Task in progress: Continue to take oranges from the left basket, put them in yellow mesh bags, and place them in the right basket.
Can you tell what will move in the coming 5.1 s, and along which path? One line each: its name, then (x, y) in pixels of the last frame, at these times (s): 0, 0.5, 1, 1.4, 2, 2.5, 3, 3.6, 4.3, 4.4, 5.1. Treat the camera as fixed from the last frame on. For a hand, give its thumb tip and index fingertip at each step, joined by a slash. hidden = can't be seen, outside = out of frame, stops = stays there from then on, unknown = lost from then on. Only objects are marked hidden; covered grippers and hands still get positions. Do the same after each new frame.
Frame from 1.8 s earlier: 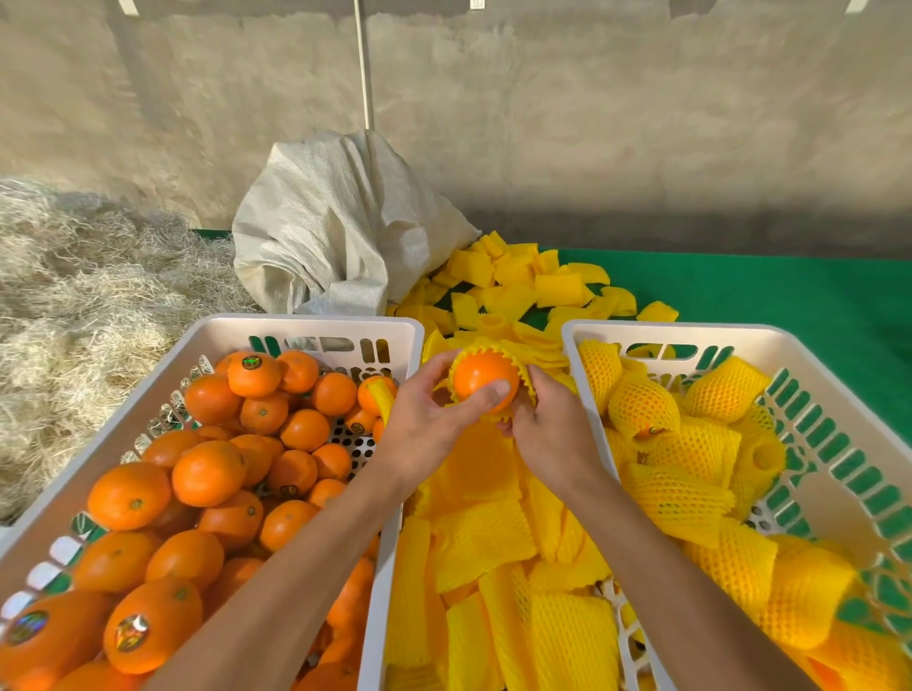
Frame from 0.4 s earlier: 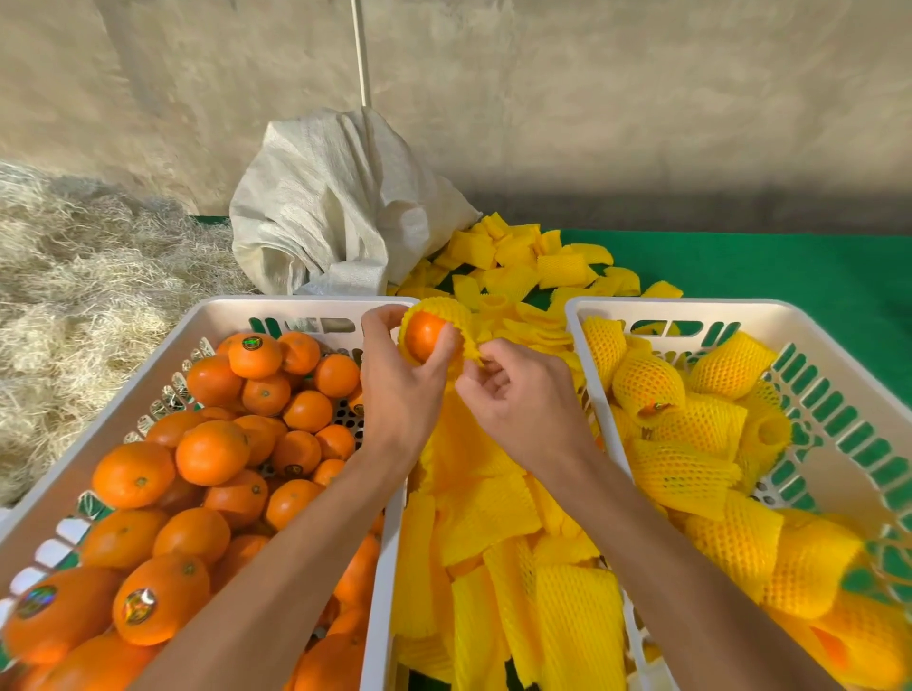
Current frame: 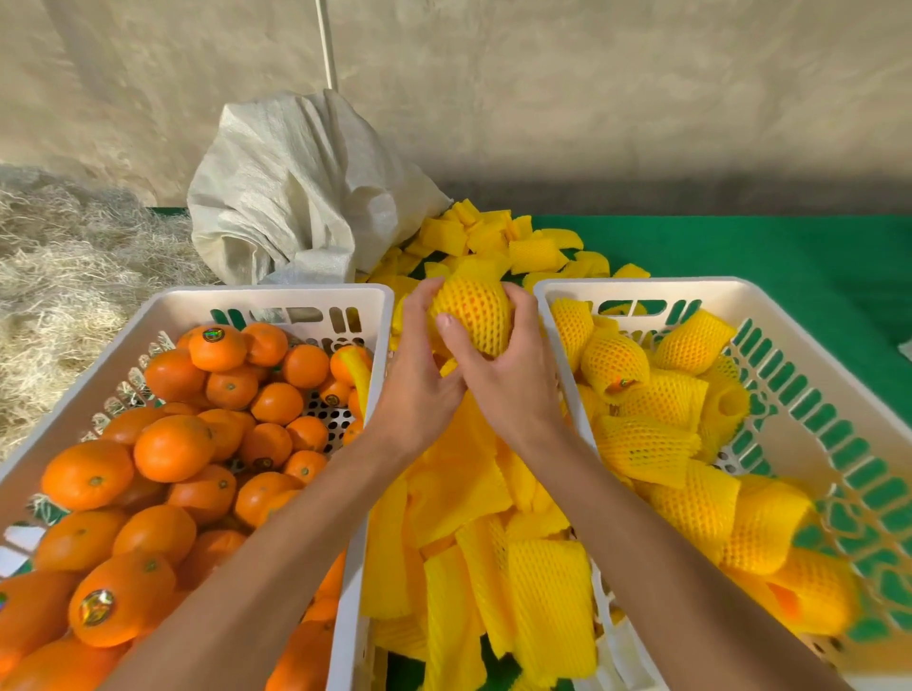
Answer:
orange: (472, 316) (698, 343) hidden hidden hidden hidden hidden hidden hidden hidden hidden
yellow foam mesh sleeve: (472, 311) (690, 336) (736, 382) (740, 405) (745, 441) stops
orange with sticker: (217, 348) (217, 348) (217, 348) (217, 348) (217, 348) (217, 348) (209, 360) (331, 303) (354, 291) (409, 311) (444, 373)
yellow foam mesh sleeve: hidden hidden hidden hidden (396, 297) (439, 317) (448, 330) (428, 329) (423, 351) (426, 359) (429, 334)
left hand: (482, 355)/(443, 288) (567, 377)/(571, 320) (644, 412)/(648, 388) (640, 406)/(646, 385) (400, 303)/(416, 331) (370, 328)/(376, 325) (243, 394)/(217, 352) (358, 312)/(295, 270) (354, 284)/(341, 268) (414, 323)/(381, 272) (430, 352)/(424, 381)
right hand: (446, 317)/(498, 279) (682, 374)/(715, 308) (711, 419)/(721, 392) (718, 364)/(721, 342) (413, 338)/(420, 326) (473, 332)/(475, 295) (483, 336)/(476, 354) (449, 367)/(453, 350) (426, 397)/(454, 363) (428, 387)/(458, 352) (421, 406)/(442, 337)

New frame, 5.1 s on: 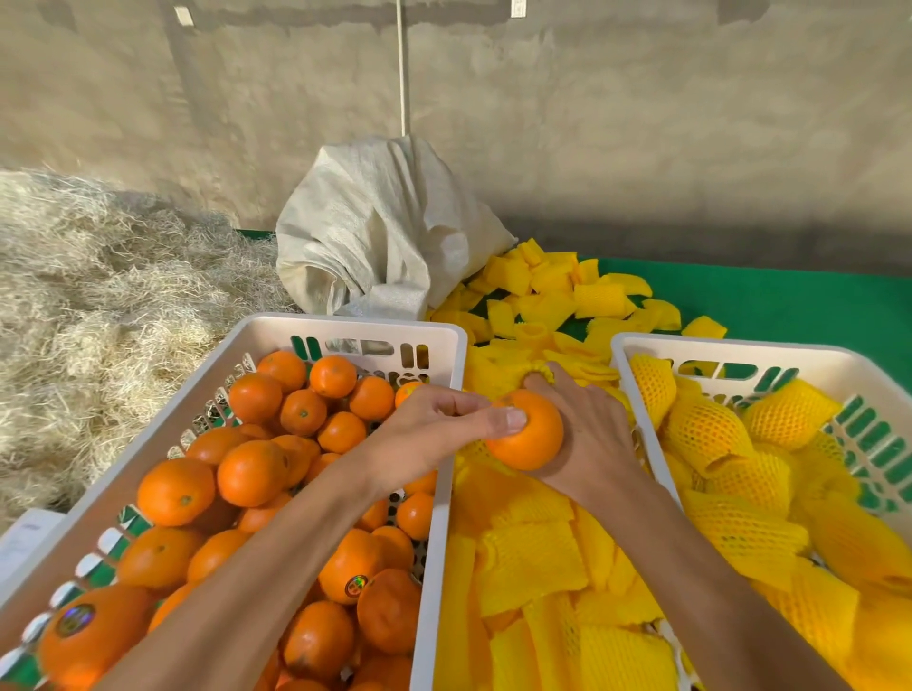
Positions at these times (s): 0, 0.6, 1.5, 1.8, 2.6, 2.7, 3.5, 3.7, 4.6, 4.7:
orange with sticker: (523, 429) (481, 393) (503, 396) (536, 381) hidden hidden hidden hidden hidden hidden
yellow foam mesh sleeve: (510, 388) (489, 366) (515, 395) (536, 378) (705, 418) (697, 414) (710, 430) stops
yellow foam mesh sleeve: hidden hidden hidden hidden hidden hidden (512, 452) (515, 453) (500, 382) (510, 378)
left hand: (521, 413)/(501, 435) (502, 419)/(462, 380) (489, 418)/(507, 340) (550, 442)/(521, 341) (546, 476)/(550, 471) (544, 475)/(549, 471) (514, 455)/(506, 459) (502, 429)/(496, 454) (466, 363)/(472, 373) (483, 371)/(485, 376)
right hand: (493, 459)/(518, 388) (478, 428)/(509, 369) (536, 361)/(506, 374) (545, 349)/(563, 350) (750, 409)/(751, 379) (725, 407)/(710, 386) (525, 427)/(531, 445) (507, 407)/(521, 428) (510, 410)/(517, 415) (527, 385)/(527, 403)

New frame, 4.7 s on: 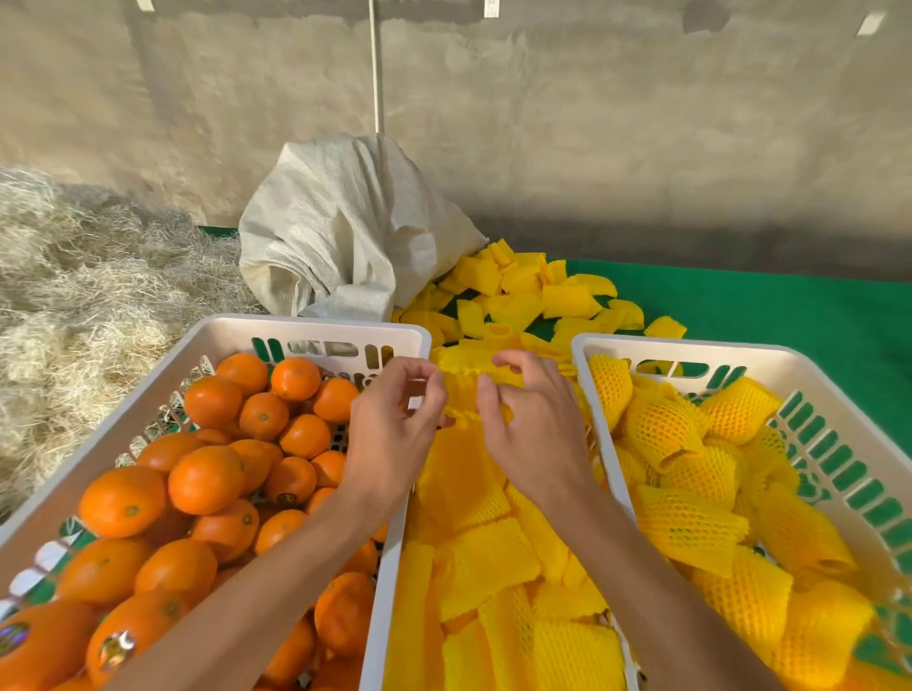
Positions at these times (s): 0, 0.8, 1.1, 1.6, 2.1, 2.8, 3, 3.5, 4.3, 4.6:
orange with sticker: (295, 379) (293, 376) (296, 372) (361, 349) (503, 431) (454, 395) (445, 391) (468, 392) (653, 332) (642, 361)
yellow foam mesh sleeve: (467, 379) (479, 416) (471, 419) (470, 412) (496, 389) (470, 361) (466, 361) (464, 374) (646, 329) (627, 373)
left hand: (440, 373)/(442, 377) (339, 410)/(319, 381) (315, 404)/(297, 351) (384, 356)/(352, 359) (512, 408)/(511, 438) (480, 420)/(445, 383) (469, 399)/(423, 377) (457, 400)/(461, 373) (441, 388)/(436, 366) (416, 374)/(419, 363)
right hand: (484, 386)/(486, 403) (487, 449)/(506, 430) (477, 455)/(495, 434) (481, 454)/(491, 432) (457, 435)/(481, 397) (466, 426)/(483, 372) (466, 426)/(471, 383) (459, 412)/(467, 359) (613, 358)/(699, 292) (594, 374)/(653, 321)

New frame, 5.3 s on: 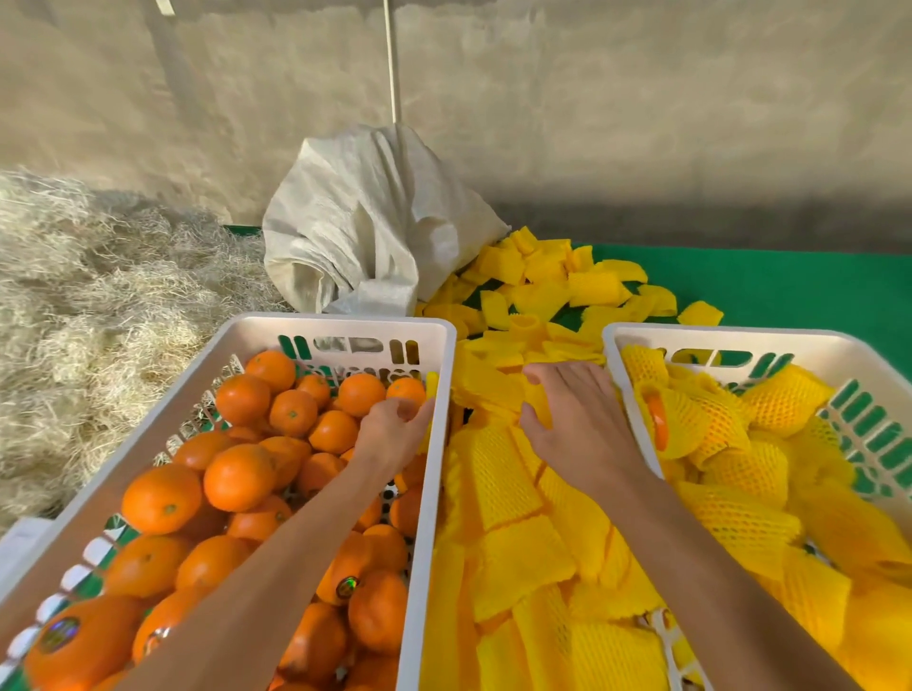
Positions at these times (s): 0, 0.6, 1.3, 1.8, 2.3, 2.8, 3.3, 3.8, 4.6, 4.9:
orange: (408, 513) (408, 513) (408, 513) (395, 452) (383, 392) (501, 412) (486, 407) (484, 395) (671, 329) (675, 345)
yellow foam mesh sleeve: (432, 388) (473, 370) (476, 412) (486, 405) (501, 392) (512, 367) (514, 418) (482, 366) (668, 324) (677, 365)
left hand: (434, 400)/(424, 414) (454, 376)/(467, 349) (454, 366)/(475, 364) unknown
right hand: (524, 405)/(526, 373) (483, 389)/(492, 373) (481, 433)/(465, 403) (497, 441)/(528, 428) (508, 438)/(537, 411) (490, 443)/(519, 393) (481, 445)/(511, 383) (471, 430)/(491, 357) (631, 341)/(693, 312) (667, 372)/(703, 351)

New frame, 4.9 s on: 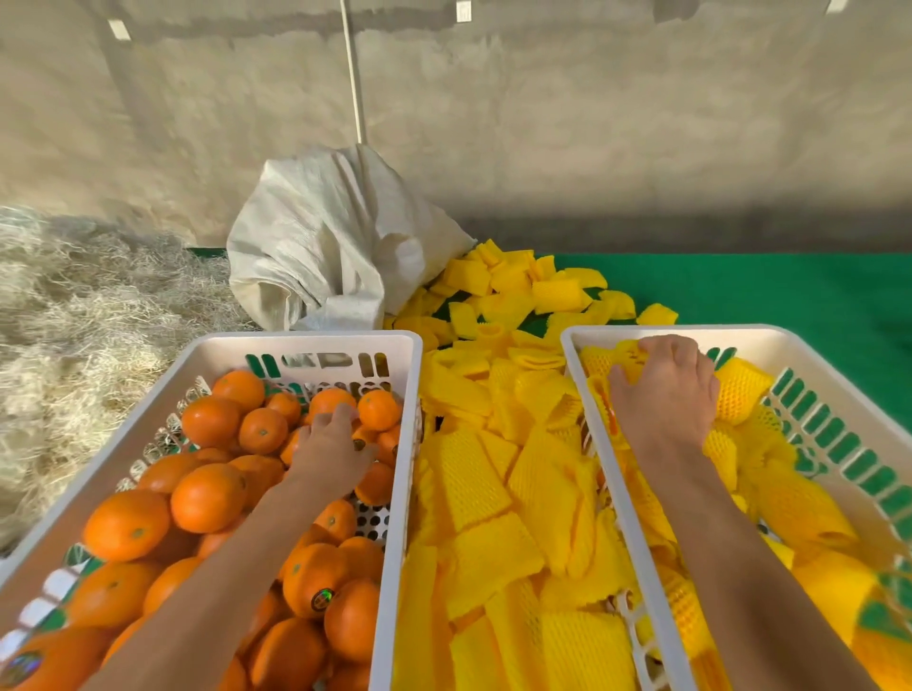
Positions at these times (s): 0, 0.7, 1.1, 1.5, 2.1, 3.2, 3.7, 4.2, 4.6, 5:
orange: (622, 343) (634, 372) stops
yellow foam mesh sleeve: (627, 362) (653, 343) stops
orange with sticker: (375, 482) (379, 460) (377, 368) (413, 366) (417, 369) (432, 402) (426, 397) (431, 376) (512, 347) hidden
yellow foam mesh sleeve: (465, 479) (466, 493) (458, 471) (469, 388) (469, 371) (467, 422) (438, 379) (433, 385) (512, 356) (598, 363)
left hand: (372, 445)/(353, 414) (393, 471)/(367, 430) (409, 376)/(365, 357) (411, 352)/(431, 354) (413, 353)/(433, 361) (459, 400)/(436, 400) (458, 423)/(407, 348) (449, 381)/(440, 348) (446, 379)/(458, 352) (332, 447)/(319, 408)
right hand: (619, 369)/(651, 347) (456, 488)/(437, 433) (456, 441)/(469, 436) (482, 373)/(494, 383) (479, 398)/(503, 386) (438, 453)/(472, 393) (405, 450)/(432, 381) (417, 437)/(444, 338) (502, 382)/(528, 326) (591, 372)/(610, 343)

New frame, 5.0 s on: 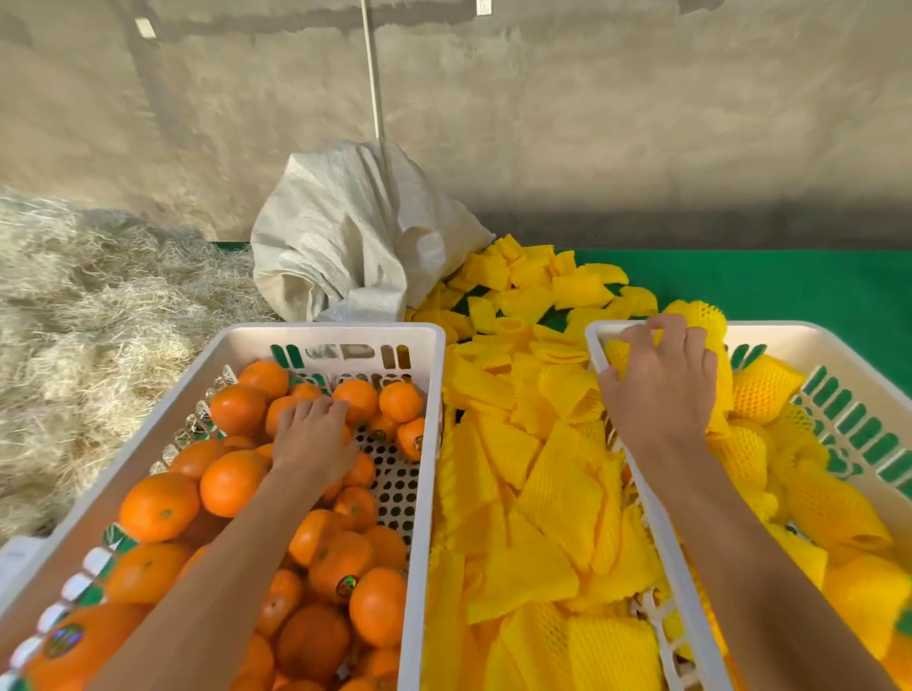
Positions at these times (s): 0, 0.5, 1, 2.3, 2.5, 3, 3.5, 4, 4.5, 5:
yellow foam mesh sleeve: (627, 356) (801, 439) stops
orange: (284, 416) (286, 413) (288, 410) (468, 378) (497, 405) (497, 427) (466, 400) (474, 411) (473, 429) (467, 408)
yellow foam mesh sleeve: (470, 477) (470, 477) (460, 457) (481, 430) (467, 414) (477, 470) (478, 462) (468, 467) (467, 475) (469, 383)
left hand: (354, 437)/(342, 399) (309, 429)/(295, 402) (314, 416)/(301, 374) (493, 387)/(469, 357) (509, 411)/(511, 381) (516, 414)/(516, 408) (488, 400)/(455, 385) (464, 364)/(466, 415) (496, 422)/(459, 412) (506, 427)/(455, 369)
right hand: (618, 367)/(638, 337) (487, 460)/(486, 421) (461, 486)/(460, 459) (470, 461)/(483, 386) (476, 453)/(504, 368) (483, 469)/(470, 391) (485, 473)/(484, 400) (480, 474)/(481, 401) (466, 477)/(475, 419) (453, 444)/(481, 385)

